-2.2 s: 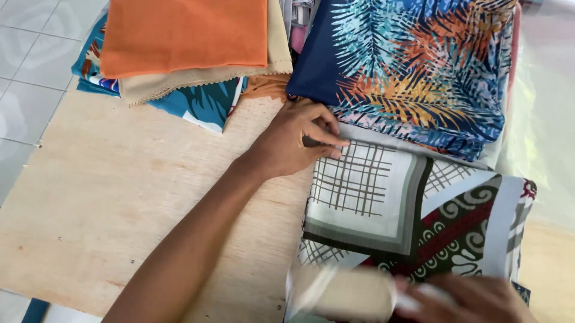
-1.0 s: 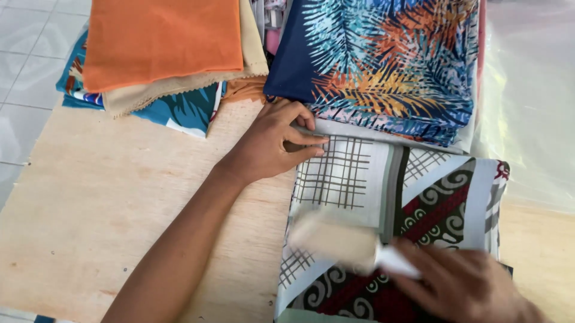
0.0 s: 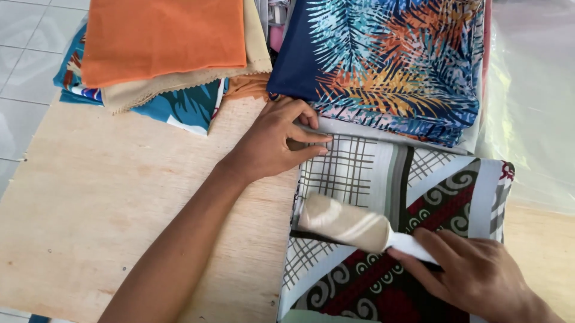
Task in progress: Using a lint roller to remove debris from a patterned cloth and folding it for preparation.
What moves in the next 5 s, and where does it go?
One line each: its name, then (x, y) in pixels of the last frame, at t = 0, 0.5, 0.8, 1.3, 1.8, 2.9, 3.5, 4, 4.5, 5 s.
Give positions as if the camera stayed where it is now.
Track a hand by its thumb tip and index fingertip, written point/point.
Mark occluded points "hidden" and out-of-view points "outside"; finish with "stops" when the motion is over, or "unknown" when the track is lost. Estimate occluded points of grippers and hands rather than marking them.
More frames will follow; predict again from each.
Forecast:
lint roller with white handle: (349, 224) (348, 311) (342, 299) (422, 199) (401, 259) (449, 217) (470, 310) (466, 316) (479, 263) outside
left hand: (325, 151)/(331, 140) (325, 151)/(332, 138) (328, 152)/(334, 140) (386, 153)/(394, 156) (387, 153)/(396, 150) (428, 169)/(452, 163) (425, 169)/(449, 162) stops
right hand: (394, 274)/(412, 255) (405, 293)/(409, 271) (396, 287)/(418, 265) (487, 223)/(496, 217) (486, 241)/(495, 261) (543, 260)/(540, 283) (560, 270)/(552, 288) (560, 263)/(563, 288) outside outside

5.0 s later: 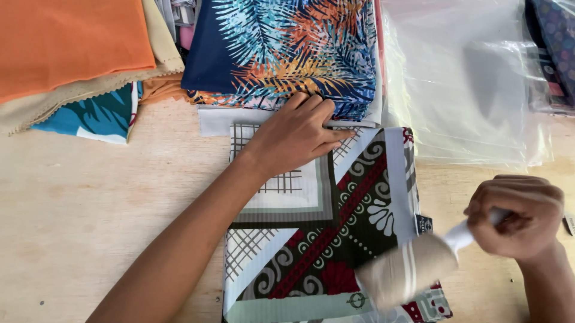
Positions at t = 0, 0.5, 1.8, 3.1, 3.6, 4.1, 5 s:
lint roller with white handle: (409, 271) (347, 208) (352, 275) (411, 248) (440, 308) (427, 291) (407, 262)
right hand: (471, 198)/(475, 219) (419, 201)/(422, 225) (406, 253)/(394, 226) (480, 288)/(465, 257) (507, 308)/(490, 272) (500, 300)/(486, 265) (482, 290)/(469, 256)

